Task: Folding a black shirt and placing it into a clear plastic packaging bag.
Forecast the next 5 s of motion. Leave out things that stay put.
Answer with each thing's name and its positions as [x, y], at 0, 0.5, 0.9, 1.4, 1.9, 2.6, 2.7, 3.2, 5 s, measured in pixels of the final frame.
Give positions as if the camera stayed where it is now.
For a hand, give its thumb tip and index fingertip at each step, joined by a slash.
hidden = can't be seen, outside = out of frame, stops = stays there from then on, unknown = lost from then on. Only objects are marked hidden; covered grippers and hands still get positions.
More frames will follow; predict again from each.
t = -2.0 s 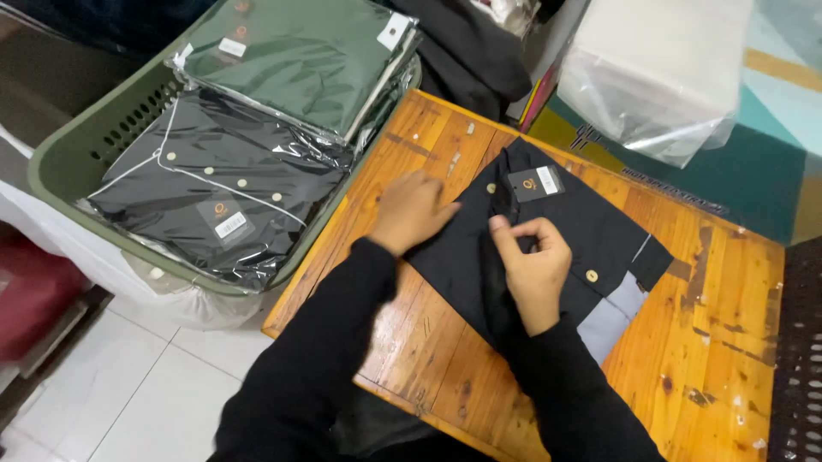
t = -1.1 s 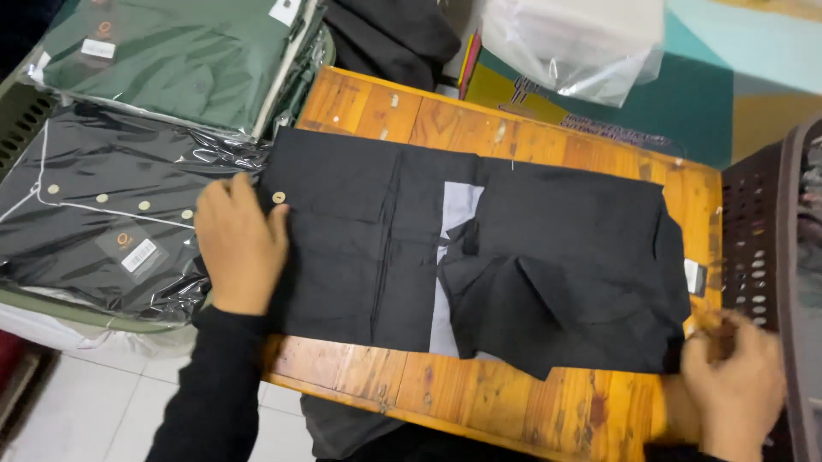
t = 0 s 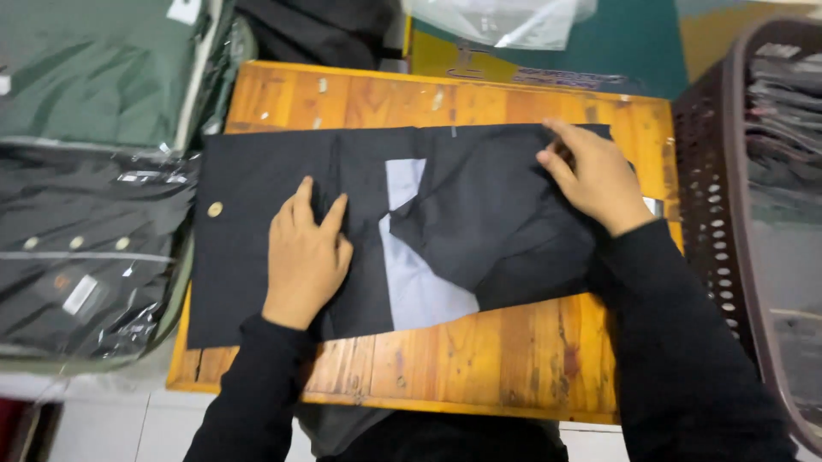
black buttoned shirt with a light blue panel: [417, 231] [416, 233] [430, 233] [377, 234] [379, 224] [384, 225] stops
left hand: [339, 235]/[340, 197] [371, 229]/[361, 214] [306, 224]/[300, 220] outside [170, 240]/[157, 203] [249, 191]/[187, 115] [251, 191]/[188, 114] [235, 186]/[215, 105] [142, 182]/[118, 187]
right hand: [547, 154]/[547, 131] [615, 269]/[624, 249] [620, 271]/[629, 265] [623, 264]/[631, 252] [624, 248]/[622, 241] [619, 255]/[625, 248] [619, 256]/[625, 249] [616, 257]/[622, 251] [663, 279]/[638, 273]

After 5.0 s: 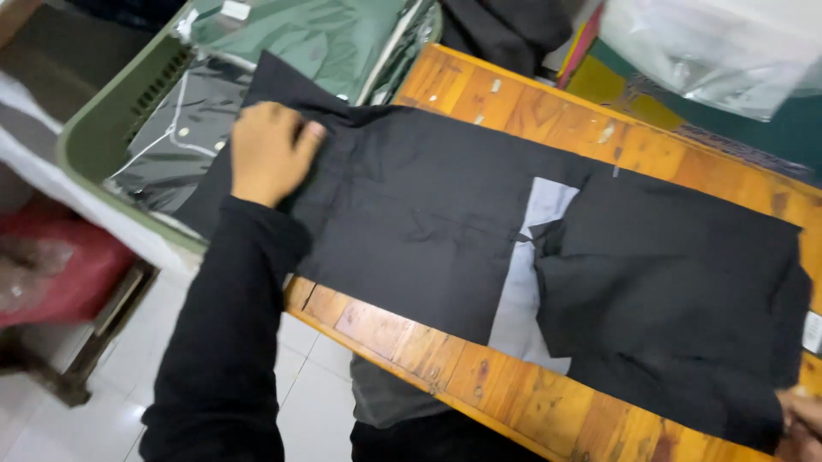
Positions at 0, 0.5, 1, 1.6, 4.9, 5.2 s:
black buttoned shirt with a light blue panel: [507, 237] [495, 242] [501, 266] [486, 257] [535, 252] [517, 257]
left hand: [319, 127]/[297, 125] [239, 86]/[220, 91] [374, 200]/[371, 167] [596, 260]/[552, 240] [295, 165]/[292, 135] [502, 339]/[524, 298]
right hand: [791, 413]/[756, 393] [725, 292]/[742, 256] [701, 411]/[707, 364] [750, 408]/[729, 411] [754, 405]/[818, 393] [586, 382]/[601, 327]

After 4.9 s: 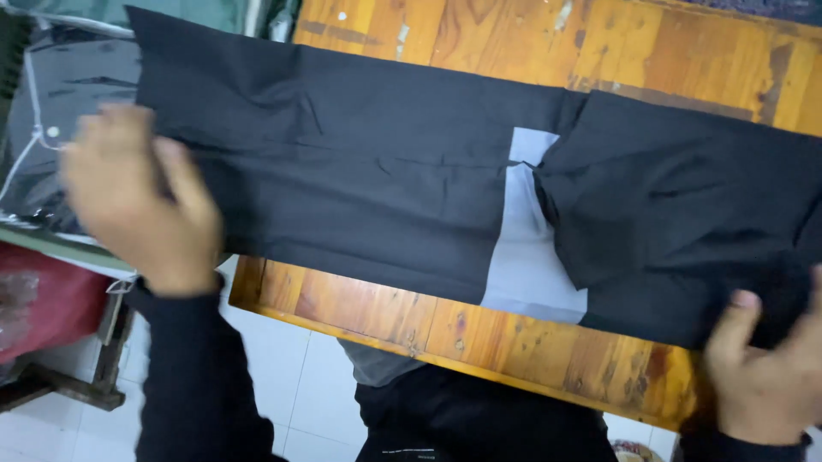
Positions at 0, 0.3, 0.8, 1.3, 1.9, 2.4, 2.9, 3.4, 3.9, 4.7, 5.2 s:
black buttoned shirt with a light blue panel: [482, 186] [472, 191] [454, 179] [480, 179] [451, 176] [455, 178] [445, 176] [468, 183] [451, 180] [478, 187] [503, 212]
left hand: [161, 146]/[140, 109] [469, 287]/[485, 238] [266, 192]/[244, 144] [184, 158]/[130, 116] [584, 247]/[611, 233] [555, 166]/[570, 153] [506, 182]/[555, 184] [631, 252]/[663, 205] [597, 206]/[575, 128] [591, 206]/[580, 132] [404, 154]/[405, 102]
right hand: [750, 296]/[821, 272] [568, 310]/[578, 248] [571, 309]/[583, 247] [575, 308]/[587, 243] [720, 243]/[715, 188] [700, 236]/[738, 177] [773, 287]/[751, 281] [733, 250]/[775, 191] [642, 210]/[669, 151] [719, 215]/[753, 173] [762, 269]/[801, 226]

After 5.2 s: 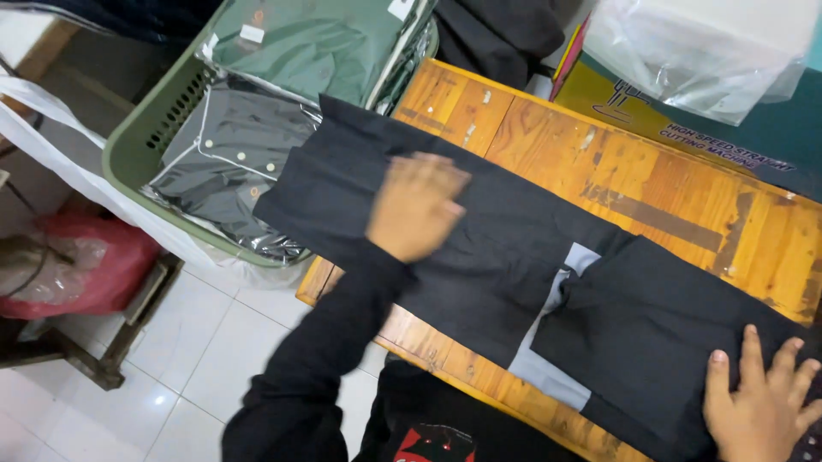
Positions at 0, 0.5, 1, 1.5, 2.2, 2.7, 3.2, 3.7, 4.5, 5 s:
black buttoned shirt with a light blue panel: [520, 269] [532, 272] [543, 287] [541, 282] [499, 267] [558, 287] [564, 289] [552, 287] [677, 310] [665, 326]
left hand: [456, 212]/[465, 177] [343, 130]/[311, 132] [351, 162]/[327, 158] [344, 165]/[325, 160] [292, 120]/[264, 117] [549, 304]/[538, 248] [393, 231]/[387, 196] [383, 231]/[357, 204] [654, 412]/[728, 366] [637, 315]/[659, 260]
right hand: [718, 356]/[752, 329] [716, 356]/[754, 327] [733, 358]/[759, 322] [728, 358]/[756, 321] [674, 320]/[710, 293] [576, 312]/[599, 285] [440, 299]/[442, 255] [532, 307]/[548, 266] [682, 373]/[775, 321] [742, 386]/[786, 360]

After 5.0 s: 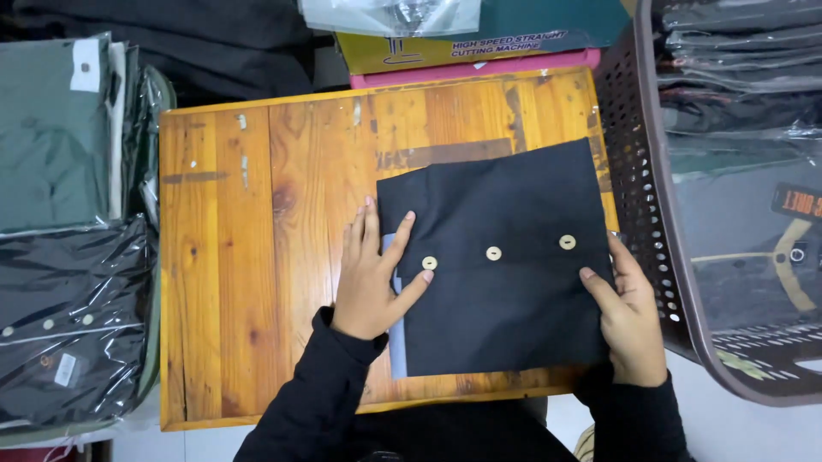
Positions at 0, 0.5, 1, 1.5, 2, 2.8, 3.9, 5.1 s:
black buttoned shirt with a light blue panel: [495, 259] [493, 267] [491, 261] [488, 250] [487, 251] [487, 256] [442, 267] [445, 273]
left hand: [457, 270]/[446, 211] [463, 281]/[444, 224] [433, 370]/[446, 314] [382, 353]/[383, 330] [471, 348]/[484, 330] [391, 344]/[400, 297] [317, 278]/[338, 260] [369, 381]/[366, 335]
right hand: [581, 269]/[603, 225] [556, 266]/[572, 222] [593, 270]/[603, 258] [592, 263]/[602, 251] [489, 347]/[483, 338] [563, 331]/[595, 294] [309, 299]/[315, 224] [530, 299]/[578, 225]

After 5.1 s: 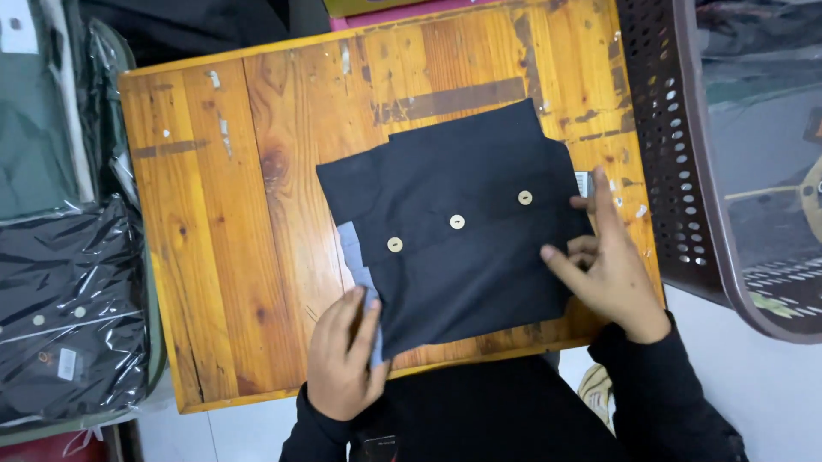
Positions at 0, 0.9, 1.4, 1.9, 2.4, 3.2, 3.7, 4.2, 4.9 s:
left hand: [384, 349]/[376, 303] [372, 358]/[393, 317] [405, 242]/[381, 191] [420, 146]/[414, 125] [417, 141]/[402, 134] [465, 351]/[462, 288] [362, 347]/[349, 323] [373, 341]/[389, 331] [426, 343]/[433, 335]
right hand: [549, 252]/[602, 168] [530, 331]/[512, 285] [489, 223]/[502, 173] [532, 193]/[554, 169] [542, 196]/[556, 168] [525, 286]/[523, 234] [512, 341]/[520, 297] [539, 316]/[531, 308] [536, 318]/[531, 308]

